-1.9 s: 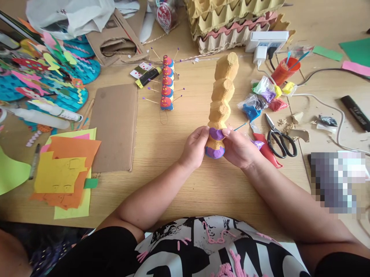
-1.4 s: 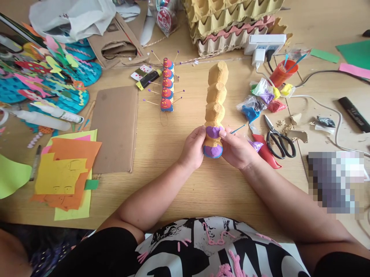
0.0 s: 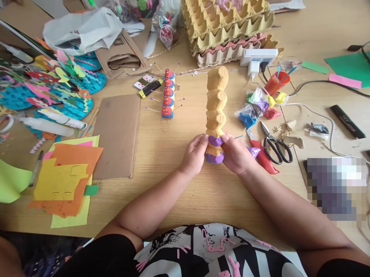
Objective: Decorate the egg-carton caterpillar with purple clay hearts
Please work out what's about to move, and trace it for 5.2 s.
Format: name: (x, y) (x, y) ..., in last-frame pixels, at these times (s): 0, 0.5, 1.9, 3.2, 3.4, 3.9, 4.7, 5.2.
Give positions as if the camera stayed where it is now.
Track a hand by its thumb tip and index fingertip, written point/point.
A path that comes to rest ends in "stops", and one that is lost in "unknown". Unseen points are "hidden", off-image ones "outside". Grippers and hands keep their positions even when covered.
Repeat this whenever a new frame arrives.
yellow egg-carton strip with purple clay: (216, 115) (215, 114) (218, 114) (211, 106) (212, 107) (206, 103) (210, 103) (211, 102)
thin blue sculpting stick: (236, 138) (233, 139) (237, 137) (237, 145) (238, 145) (235, 149) (228, 153) (232, 153)
left hand: (207, 134)/(211, 143) (206, 134)/(211, 142) (207, 135)/(211, 145) (207, 135)/(214, 143) (208, 136)/(214, 142) (211, 138)/(218, 141) stops
right hand: (221, 133)/(218, 140) (219, 137)/(216, 142) (224, 133)/(218, 140) (217, 140)/(216, 134) (218, 140)/(217, 135) (214, 138)/(222, 129) (218, 139)/(228, 149) (221, 138)/(229, 149)

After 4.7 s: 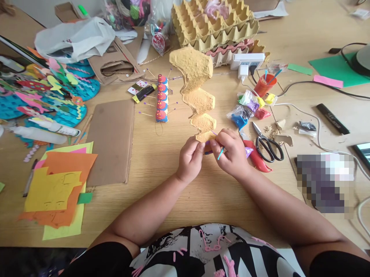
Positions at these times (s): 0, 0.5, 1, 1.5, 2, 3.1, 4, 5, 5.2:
yellow egg-carton strip with purple clay: (201, 106) (201, 105) (201, 106) (198, 108) (201, 109) (204, 114) (203, 114) (206, 119) (206, 119)
thin blue sculpting stick: (221, 153) (224, 153) (221, 153) (233, 138) (232, 137) (227, 142) (228, 132) (231, 136) (231, 137)
left hand: (203, 143)/(211, 144) (203, 143)/(211, 145) (203, 143)/(210, 147) (200, 139)/(209, 144) (201, 138)/(207, 146) (201, 138)/(206, 147) (198, 134)/(204, 144) (197, 130)/(207, 134) (198, 130)/(209, 134)
right hand: (210, 141)/(221, 150) (213, 139)/(221, 150) (211, 139)/(219, 149) (216, 133)/(219, 138) (213, 139)/(214, 133) (209, 139)/(213, 132) (216, 129)/(214, 136) (213, 138)/(212, 144) (213, 138)/(210, 142)

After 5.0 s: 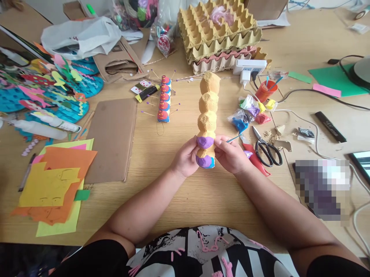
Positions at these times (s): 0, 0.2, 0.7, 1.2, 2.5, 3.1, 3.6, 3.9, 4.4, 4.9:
left hand: (199, 131)/(208, 136) (200, 132)/(210, 136) (199, 131)/(208, 135) (200, 132)/(207, 137) (203, 134)/(209, 144) (205, 138)/(209, 147) (205, 139)/(210, 147) (205, 138)/(210, 144) (207, 140)/(212, 144) (205, 138)/(211, 145)

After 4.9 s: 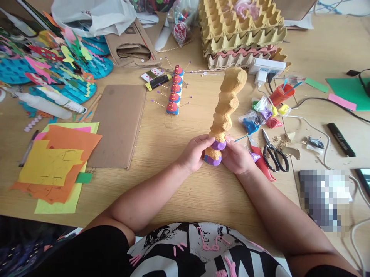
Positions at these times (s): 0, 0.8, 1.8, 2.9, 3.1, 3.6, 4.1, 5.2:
yellow egg-carton strip with purple clay: (223, 118) (222, 122) (219, 126) (222, 126) (223, 127) (220, 132) (219, 132) (219, 129)
thin blue sculpting stick: (240, 138) (241, 137) (239, 141) (247, 137) (249, 137) (246, 137) (245, 136) (243, 139)
left hand: (217, 136)/(220, 143) (220, 135)/(221, 141) (211, 127)/(219, 134) (218, 136)/(212, 135) (221, 143)/(215, 129) (224, 146)/(223, 131) (222, 145)/(221, 130) (220, 143)/(218, 134)
right hand: (226, 137)/(221, 141) (225, 132)/(222, 135) (219, 141)/(219, 144) (231, 135)/(226, 140) (233, 135)/(229, 141) (231, 133)/(228, 143) (230, 132)/(226, 141) (226, 136)/(224, 146)

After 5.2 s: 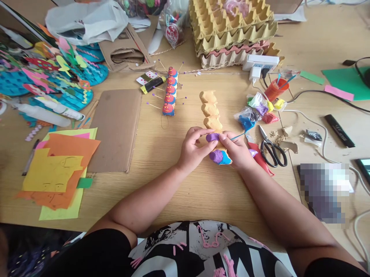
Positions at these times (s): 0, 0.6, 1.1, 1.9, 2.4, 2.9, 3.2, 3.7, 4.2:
yellow egg-carton strip with purple clay: (214, 128) (214, 129) (215, 132) (214, 129) (213, 128) (217, 118) (217, 111) (217, 109) (222, 110)
thin blue sculpting stick: (238, 136) (238, 137) (240, 134) (241, 136) (240, 137) (237, 140) (235, 146) (234, 139) (234, 139)
left hand: (216, 141)/(214, 132) (213, 137)/(213, 131) (218, 140)/(217, 129) (218, 141)/(216, 130) (212, 136)/(213, 133) (204, 129)/(206, 126) (205, 123)/(218, 131) (207, 127)/(215, 135) (209, 129)/(211, 140)
right hand: (220, 133)/(220, 144) (219, 132)/(220, 144) (223, 129)/(220, 138) (224, 131)/(223, 142) (221, 133)/(222, 145) (222, 133)/(216, 142) (218, 139)/(211, 146) (216, 141)/(216, 145) (217, 141)/(217, 145)

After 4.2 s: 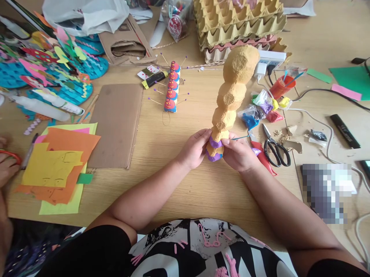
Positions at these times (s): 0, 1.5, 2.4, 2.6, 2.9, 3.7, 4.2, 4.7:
yellow egg-carton strip with purple clay: (227, 107) (223, 108) (215, 107) (216, 108) stops
thin blue sculpting stick: (239, 138) (235, 136) (245, 133) (244, 133) (240, 135) (239, 138) (240, 140) (239, 142)
left hand: (213, 126)/(213, 138) (211, 127)/(217, 135) (207, 124)/(215, 130) stops
right hand: (221, 139)/(220, 143) (220, 138)/(219, 142) (243, 125)/(236, 132) (232, 132)/(234, 133) (226, 136)/(230, 136) (223, 137)/(222, 137) (221, 139)/(222, 141) (220, 141)/(221, 143)

